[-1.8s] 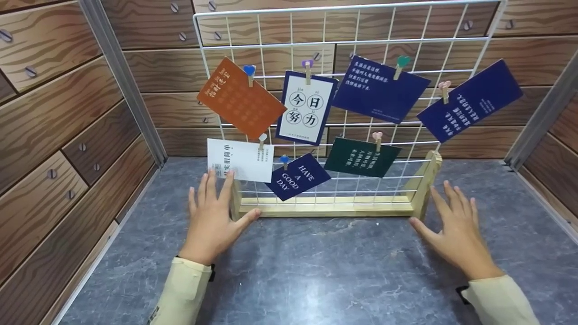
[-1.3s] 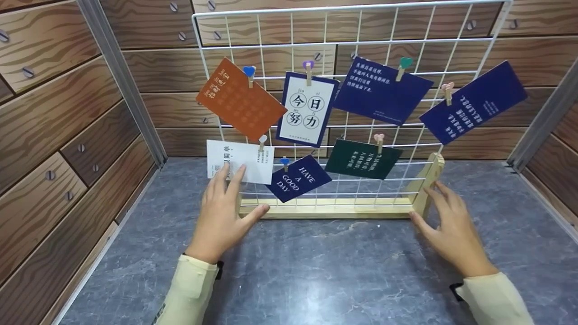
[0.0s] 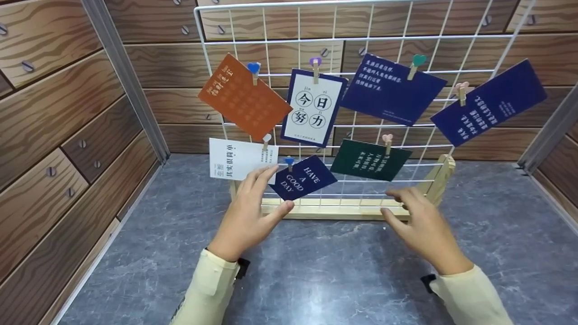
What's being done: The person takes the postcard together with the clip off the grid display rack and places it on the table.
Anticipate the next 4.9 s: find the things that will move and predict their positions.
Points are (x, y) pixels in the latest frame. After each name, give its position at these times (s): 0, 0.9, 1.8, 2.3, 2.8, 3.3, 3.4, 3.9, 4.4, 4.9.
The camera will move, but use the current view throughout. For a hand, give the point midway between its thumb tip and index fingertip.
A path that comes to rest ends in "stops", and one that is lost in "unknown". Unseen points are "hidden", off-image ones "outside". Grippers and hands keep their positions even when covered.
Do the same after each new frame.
left hand: (296, 187) (300, 198) (310, 206) (314, 209) (316, 210) (317, 211) (318, 211) (319, 208) (322, 206) (314, 195)
right hand: (389, 205) (382, 212) (380, 214) (379, 214) (380, 213) (382, 208) (382, 208) (385, 201) (390, 197) (397, 192)

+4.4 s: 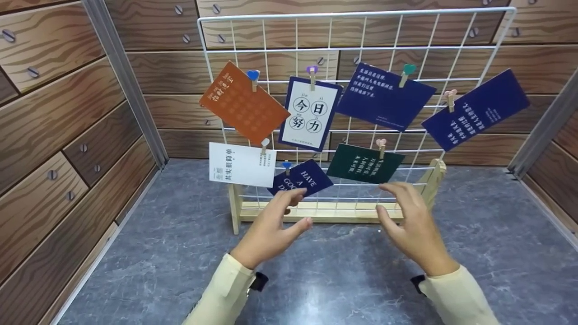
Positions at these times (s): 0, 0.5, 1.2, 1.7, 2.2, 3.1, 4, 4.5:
left hand: (318, 208) (310, 197) (328, 203) (332, 208) (334, 211) (347, 186) (360, 109) (362, 105)
right hand: (385, 200) (391, 194) (401, 164) (422, 103) (414, 77) (410, 74) (410, 77) (412, 78)

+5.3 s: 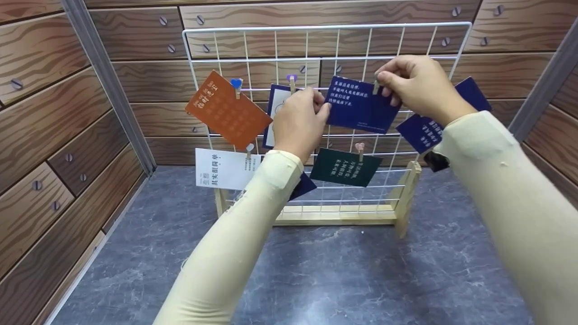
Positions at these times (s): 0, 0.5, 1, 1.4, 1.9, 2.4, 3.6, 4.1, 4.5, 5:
left hand: (334, 111) (331, 113) (330, 113) (330, 112) (330, 112) (331, 113) (331, 112) (334, 105) (334, 102) (336, 99)
right hand: (383, 86) (382, 85) (378, 82) (381, 85) (381, 87) (382, 86) (388, 81) (389, 79) (390, 78) (395, 74)

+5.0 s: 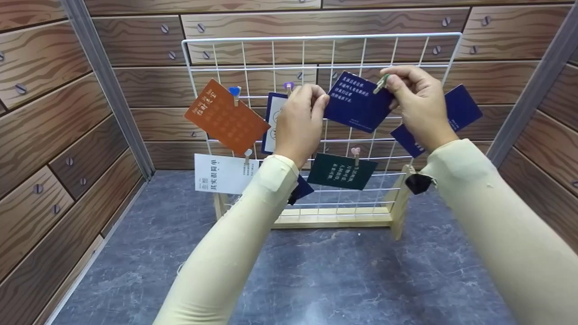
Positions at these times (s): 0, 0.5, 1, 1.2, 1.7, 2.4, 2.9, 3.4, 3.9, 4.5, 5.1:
navy postcard with green heart clip: (359, 102) (357, 103) (356, 116) (356, 122) (353, 154) (332, 221) (322, 243) (317, 255) (315, 267) (316, 284) (316, 284)
left hand: (333, 106) (332, 107) (332, 117) (331, 123) (329, 147) (318, 209) (310, 231) (309, 241) (308, 249) (311, 254) (260, 231)
right hand: (390, 82) (390, 81) (393, 93) (391, 100) (385, 133) (366, 196) (357, 219) (357, 228) (355, 236) (355, 240) (375, 229)

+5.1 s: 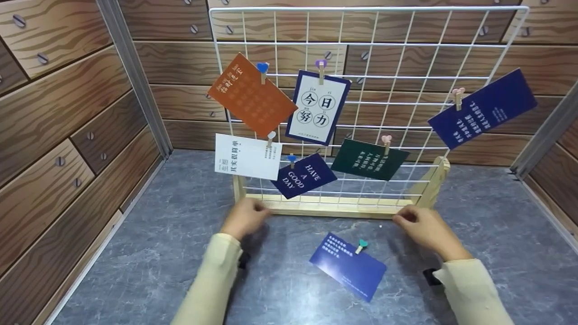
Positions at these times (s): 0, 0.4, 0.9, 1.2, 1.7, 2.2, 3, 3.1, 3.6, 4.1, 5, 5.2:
left hand: (278, 216) (247, 209) (249, 203) (249, 203) (249, 204) (249, 204) (248, 204) (249, 204) (250, 203) (248, 199) (258, 188) (259, 187)
right hand: (399, 221) (419, 223) (433, 217) (430, 213) (430, 212) (429, 213) (429, 214) (428, 213) (428, 214) (431, 213) (425, 208) (423, 208)

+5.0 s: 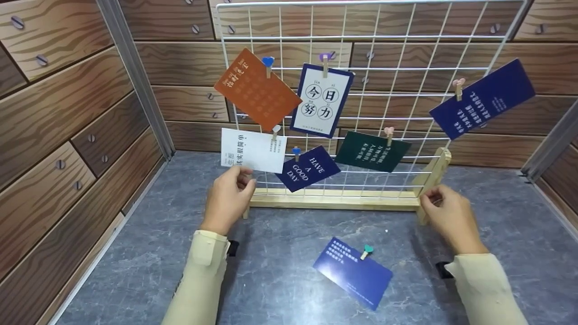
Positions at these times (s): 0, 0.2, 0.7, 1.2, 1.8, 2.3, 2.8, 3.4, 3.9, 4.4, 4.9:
left hand: (263, 181) (265, 180) (268, 181) (272, 182) (258, 173) (250, 170) (261, 170) (301, 152) (304, 142) (305, 140) (308, 137)
right hand: (428, 199) (426, 199) (423, 199) (421, 199) (418, 202) (413, 204) (407, 203) (378, 144) (343, 85) (334, 62) (331, 66)

